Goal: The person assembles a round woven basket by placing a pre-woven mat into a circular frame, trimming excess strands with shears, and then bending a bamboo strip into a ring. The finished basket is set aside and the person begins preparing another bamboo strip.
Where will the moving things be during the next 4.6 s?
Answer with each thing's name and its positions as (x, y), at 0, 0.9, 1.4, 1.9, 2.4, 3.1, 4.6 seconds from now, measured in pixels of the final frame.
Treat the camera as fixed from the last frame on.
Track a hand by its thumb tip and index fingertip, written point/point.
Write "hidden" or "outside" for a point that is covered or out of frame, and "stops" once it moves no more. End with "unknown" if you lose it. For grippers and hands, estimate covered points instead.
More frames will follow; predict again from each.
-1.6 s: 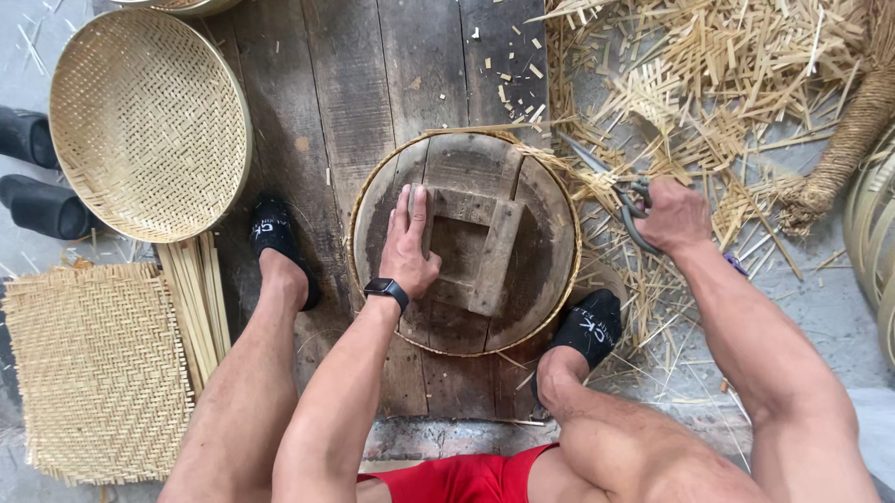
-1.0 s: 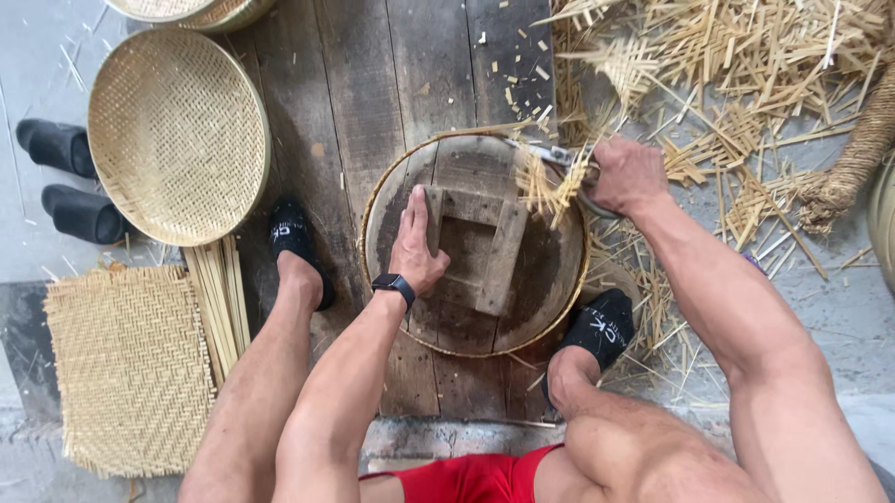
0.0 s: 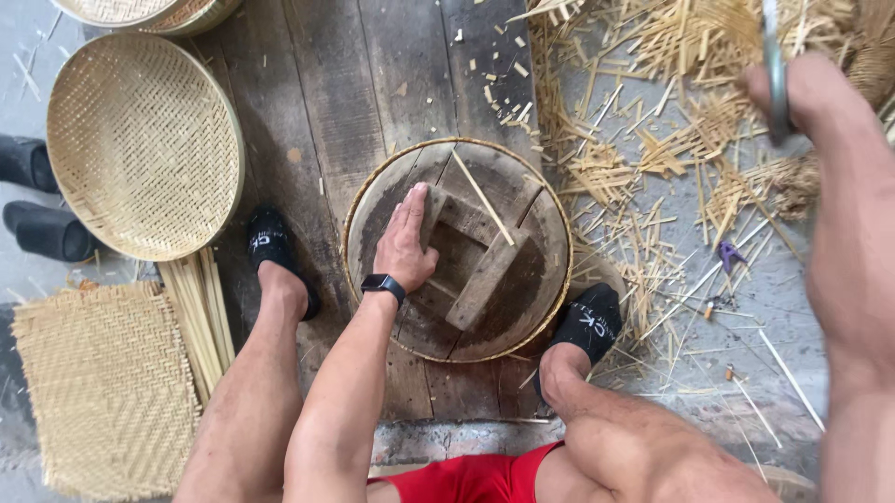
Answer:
large metal shears: (773, 63) (567, 187) (570, 156) (544, 152) (635, 149) stops
left hand: (429, 249)/(420, 180) (436, 236)/(458, 175) (439, 235)/(461, 175) (439, 236)/(460, 175) (428, 155)/(429, 140) (497, 146)/(481, 147) (362, 194)/(356, 195)
right hand: (737, 84)/(739, 108) (578, 211)/(609, 186) (582, 182)/(611, 152) (583, 154)/(595, 160) (627, 197)/(664, 170) (558, 230)/(563, 231) (570, 261)/(570, 260)

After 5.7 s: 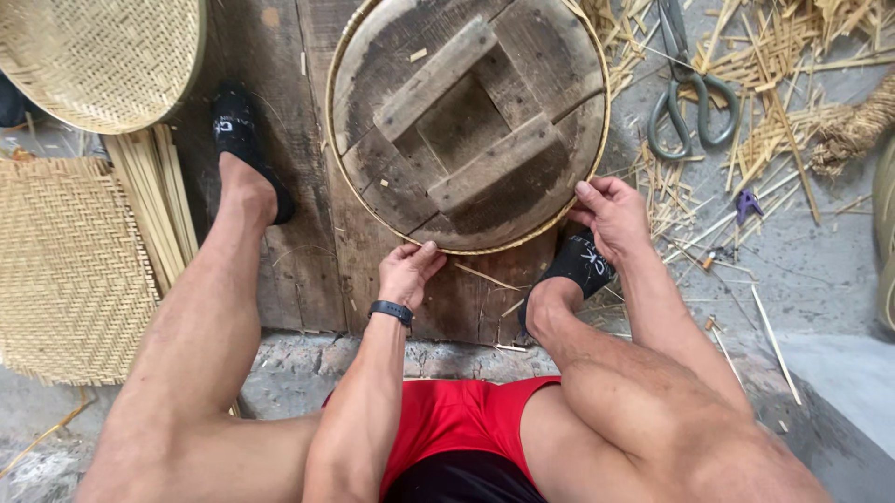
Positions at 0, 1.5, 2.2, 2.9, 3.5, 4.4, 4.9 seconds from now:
round wooden mold with handle: (468, 119) (469, 108) (475, 109) (470, 113) (407, 113) (882, 33) (798, 8)
round woven bamboo basket: (468, 119) (476, 109) (484, 111) (472, 113) (402, 120) (396, 26) (410, 101)
left hand: (432, 242)/(425, 242) (385, 207)/(396, 208) (391, 213)/(391, 221) (390, 227)/(414, 228) (322, 249)/(329, 214) (224, 94)/(267, 78) (301, 163)/(302, 149)
right hand: (584, 187)/(585, 186) (472, 217)/(466, 161) (477, 212)/(468, 164) (467, 218)/(474, 169) (386, 189)/(425, 154) outside (730, 71)/(794, 27)

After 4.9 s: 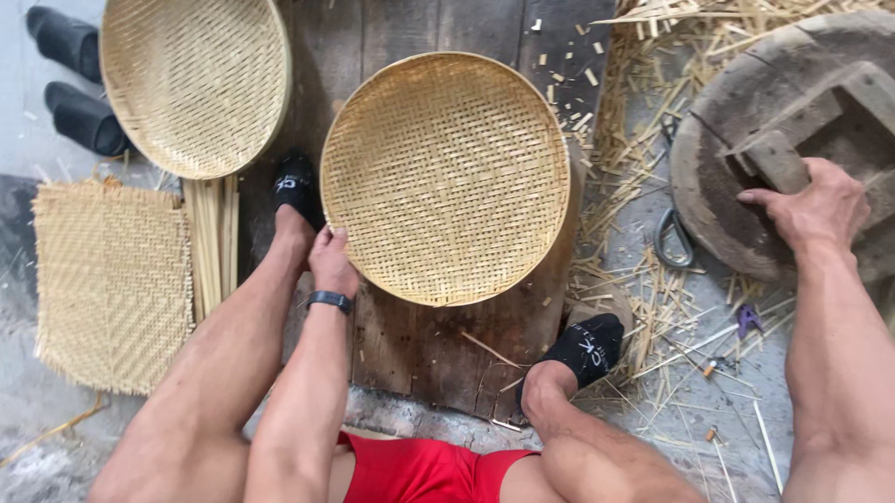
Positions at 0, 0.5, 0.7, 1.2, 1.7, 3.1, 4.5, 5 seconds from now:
round woven bamboo basket: (445, 179) (453, 173) (458, 170) (461, 155) (423, 150) (136, 187) stops
left hand: (340, 220)/(343, 207) (459, 300)/(444, 264) (464, 302)/(479, 275) (423, 274)/(428, 256) (371, 259)/(392, 240) (240, 293)/(217, 291) (218, 365)/(196, 356) (270, 361)/(253, 361)
right hand: (737, 194)/(797, 165) (560, 329)/(562, 323) (549, 326)/(553, 328) (557, 320)/(561, 322) (562, 319)/(567, 318) (619, 307)/(622, 300) (412, 453)/(409, 434) (390, 456)/(387, 435)

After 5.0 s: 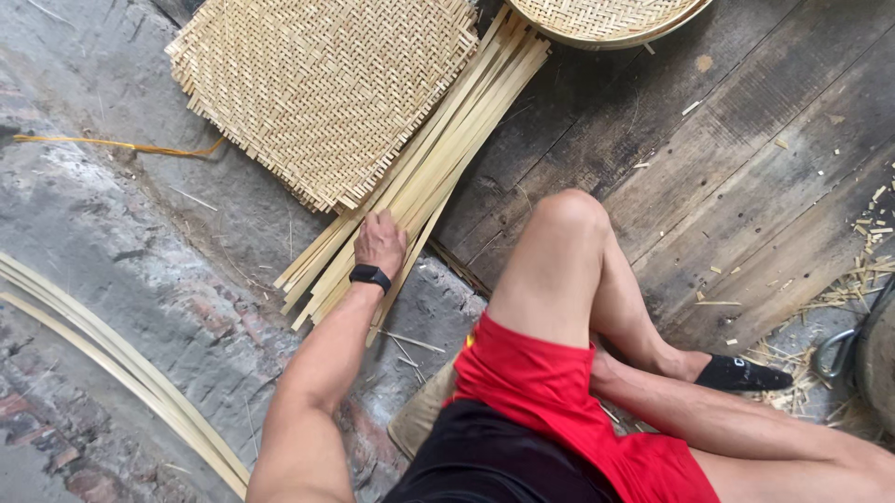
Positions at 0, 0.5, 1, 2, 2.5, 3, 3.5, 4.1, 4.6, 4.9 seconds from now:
long flat bamboo strip: hidden (434, 152) (588, 192) (509, 193) (480, 203) (692, 381) (734, 305) (638, 233) (527, 207) (535, 198)
long flat bamboo strip: hidden (441, 136) (602, 164) (629, 208) (539, 183) (509, 163) stops
long flat bamboo strip: hidden (440, 162) (595, 199) (520, 211) (508, 224) (535, 149) (524, 185) (604, 142) stops
left hand: (405, 228)/(390, 217) (399, 224)/(404, 228) (588, 249)/(589, 234) (505, 221)/(506, 207) (470, 258)/(468, 252) (470, 252)/(474, 253) (466, 247)/(461, 243) (395, 219)/(395, 221) (417, 274)/(409, 254) (413, 283)/(414, 276)
right hand: (524, 386)/(504, 363) (532, 387)/(505, 347) (554, 320)/(552, 314) (589, 304)/(592, 294) (497, 308)/(471, 300) (744, 365)/(721, 358) (688, 345)/(670, 343) (561, 314)/(558, 307) (472, 298)/(480, 279) (456, 319)/(456, 298)

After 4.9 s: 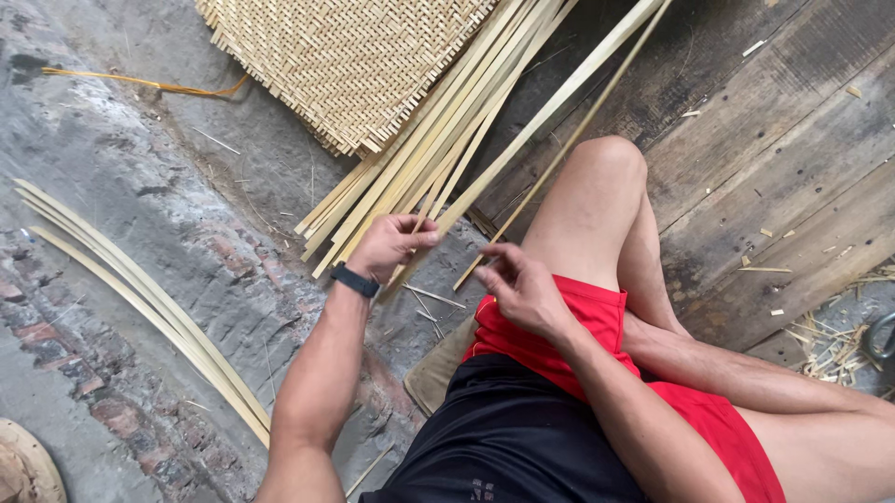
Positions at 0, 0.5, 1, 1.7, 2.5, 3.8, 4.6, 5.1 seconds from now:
long flat bamboo strip: (571, 144) (657, 187) (847, 368) outside outside outside outside outside
long flat bamboo strip: (524, 137) (524, 114) (743, 51) (570, 246) (703, 269) (652, 338) (595, 266) (566, 238)
left hand: (435, 236)/(436, 230) (481, 227)/(506, 234) (556, 222)/(559, 209) (452, 288)/(446, 286) (664, 275)/(673, 279) (695, 296)/(695, 302) unknown
right hand: (479, 271)/(480, 251) (567, 320)/(565, 311) (833, 381)/(816, 362) (754, 359)/(742, 351) (796, 346)/(801, 338) (770, 352)/(786, 346) (796, 360)/(813, 357) (782, 323)/(803, 317)

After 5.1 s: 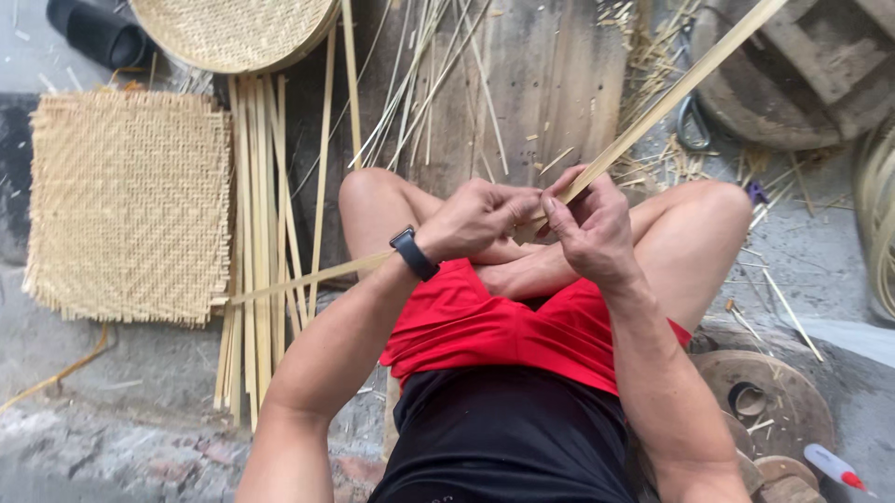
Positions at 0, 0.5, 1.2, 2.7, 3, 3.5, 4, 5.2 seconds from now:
long flat bamboo strip: (660, 109) (688, 128) (520, 95) (632, 123) (665, 129) (708, 128) (727, 119) (661, 103)
long flat bamboo strip: (364, 264) (451, 284) (397, 297) (437, 318) (400, 329) (338, 348) (315, 373) (413, 229)
left hand: (512, 211)/(521, 203) (535, 221)/(537, 236) (457, 184)/(472, 193) (514, 236)/(524, 250) (515, 246)/(528, 250) (513, 252)/(520, 241) (513, 239)/(514, 246) (460, 223)/(463, 233)
right hand: (548, 201)/(558, 186) (584, 188)/(564, 193) (512, 181)/(522, 181) (537, 236)/(534, 236) (542, 247)/(537, 243) (568, 242)/(573, 222) (540, 209)/(534, 220) (490, 268)/(493, 266)

